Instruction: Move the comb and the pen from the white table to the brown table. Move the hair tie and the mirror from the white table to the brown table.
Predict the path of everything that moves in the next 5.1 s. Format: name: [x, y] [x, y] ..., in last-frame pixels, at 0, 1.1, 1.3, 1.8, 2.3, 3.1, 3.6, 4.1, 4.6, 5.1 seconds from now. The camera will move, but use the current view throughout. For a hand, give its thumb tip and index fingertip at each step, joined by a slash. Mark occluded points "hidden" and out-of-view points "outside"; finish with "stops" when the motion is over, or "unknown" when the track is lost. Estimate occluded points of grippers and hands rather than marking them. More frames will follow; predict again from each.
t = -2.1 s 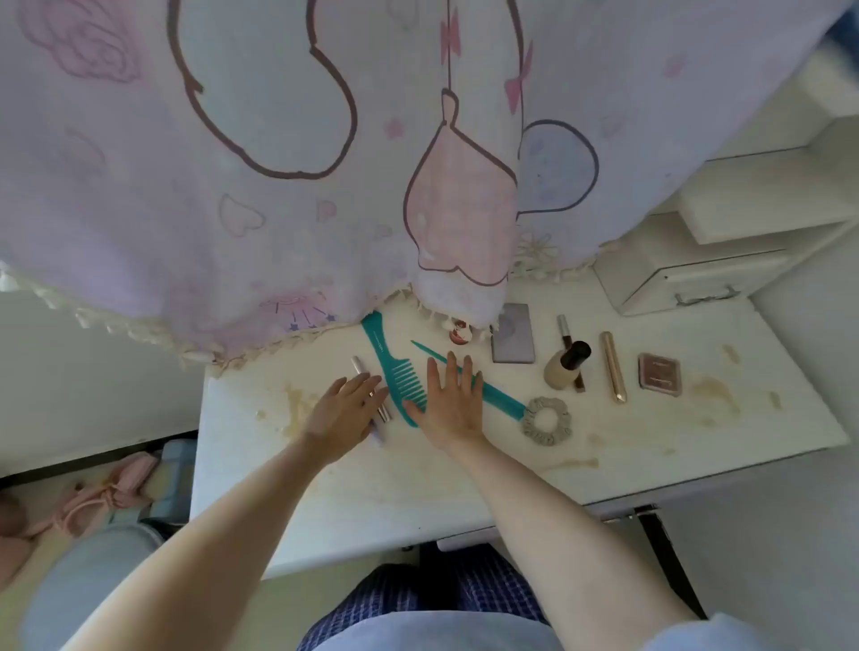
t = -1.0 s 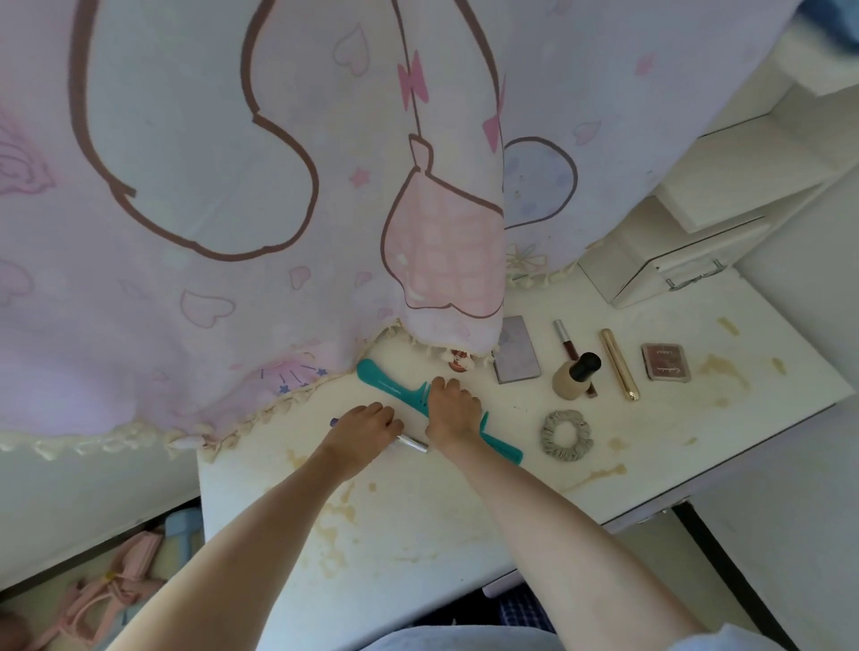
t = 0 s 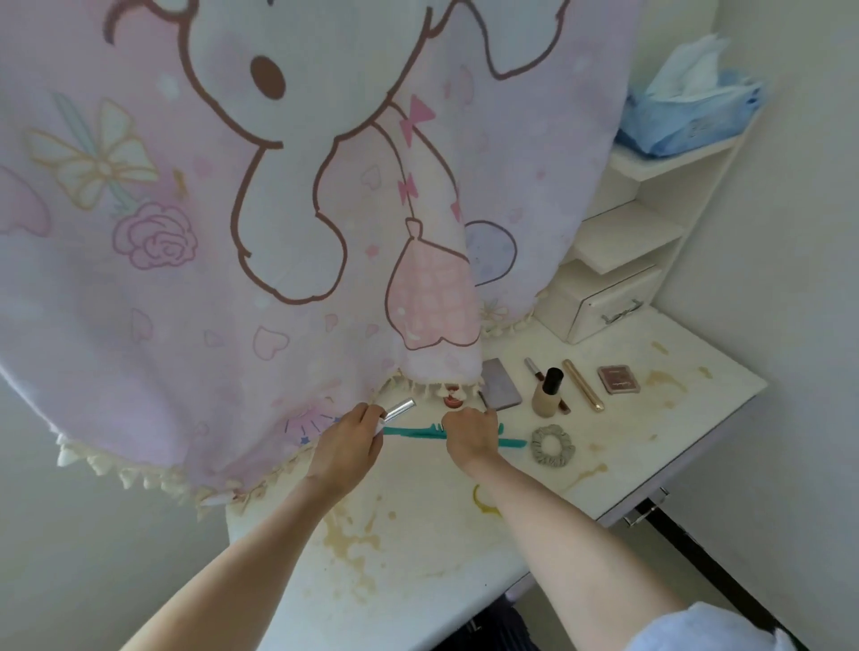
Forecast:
teal wide-tooth comb: [438, 432] outside outside hidden hidden hidden hidden hidden hidden hidden
teal rat-tail comb: [499, 442] outside outside hidden hidden hidden hidden hidden hidden hidden
white pen: [393, 412] outside outside hidden hidden hidden hidden hidden hidden hidden
left hand: [375, 426]/[378, 420] outside outside unknown
right hand: [463, 425]/[450, 426] outside outside unknown

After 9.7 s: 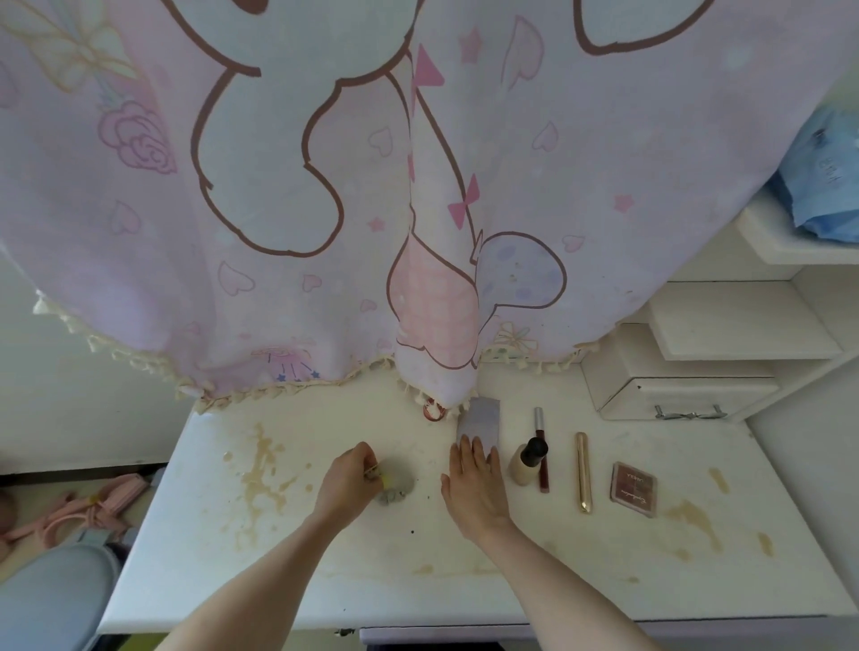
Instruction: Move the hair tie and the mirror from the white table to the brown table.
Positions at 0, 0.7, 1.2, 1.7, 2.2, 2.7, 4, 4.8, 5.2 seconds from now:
gray scrunchie: [392, 481] [372, 475] [436, 463] outside hidden hidden hidden hidden hidden
rectangular compact mirror: [478, 425] [453, 446] [470, 471] outside hidden hidden hidden hidden hidden
left hand: [376, 479]/[370, 470] [352, 459]/[364, 450] [424, 473]/[422, 464] outside unknown
right hand: [449, 478]/[463, 469] [444, 472]/[471, 423] [440, 551]/[485, 460] outside unknown

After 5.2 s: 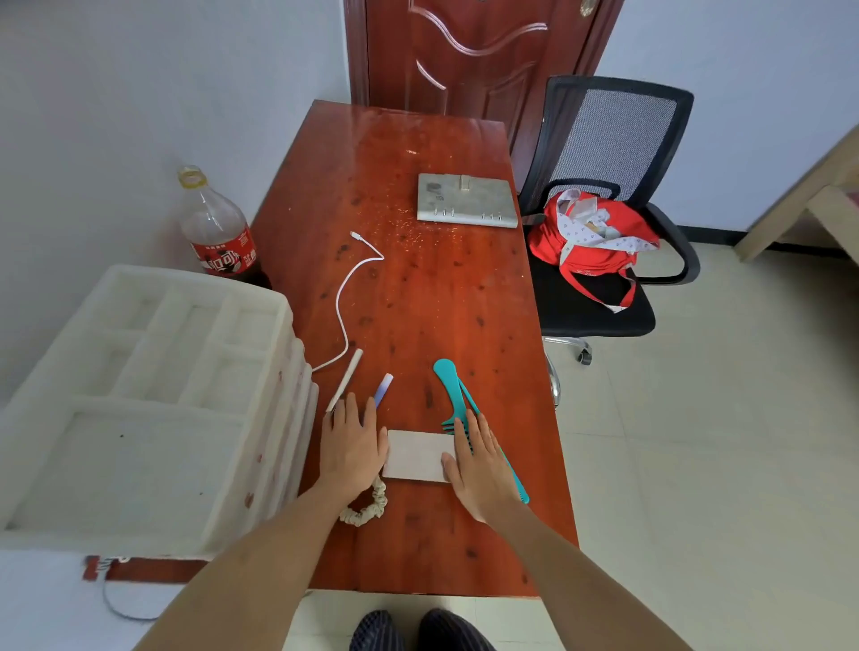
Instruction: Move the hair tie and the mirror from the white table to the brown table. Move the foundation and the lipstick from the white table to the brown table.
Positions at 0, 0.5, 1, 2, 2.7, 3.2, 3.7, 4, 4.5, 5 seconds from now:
white pen: [345, 380] [365, 386] [376, 392] [373, 403] stops
left hand: [384, 424]/[368, 393] [376, 420]/[364, 389] [386, 437]/[381, 399] [344, 591]/[285, 505] unknown
right hand: [446, 448]/[457, 416] [433, 427]/[445, 399] [429, 433]/[437, 398] [423, 466]/[381, 384] unknown

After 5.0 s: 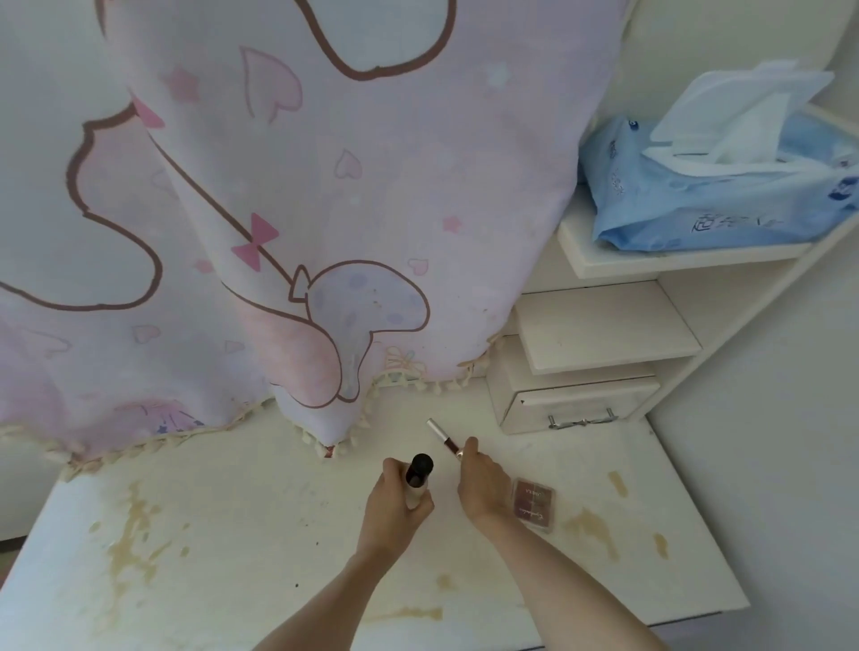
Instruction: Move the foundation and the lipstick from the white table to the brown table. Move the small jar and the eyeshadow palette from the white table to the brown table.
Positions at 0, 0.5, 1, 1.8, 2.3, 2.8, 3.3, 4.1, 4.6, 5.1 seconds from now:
foundation bottle with black cap: [417, 481] [468, 514] outside hidden hidden hidden hidden hidden hidden hidden
red lipstick with silver cap: [451, 444] [538, 513] hidden hidden hidden hidden hidden hidden hidden hidden
gold cosmetic tube: [510, 516] [529, 525] outside hidden hidden hidden hidden hidden hidden hidden
left hand: [424, 494]/[406, 483] [464, 538]/[448, 517] outside unknown
right hand: [473, 466]/[469, 449] [531, 531]/[542, 529] unknown

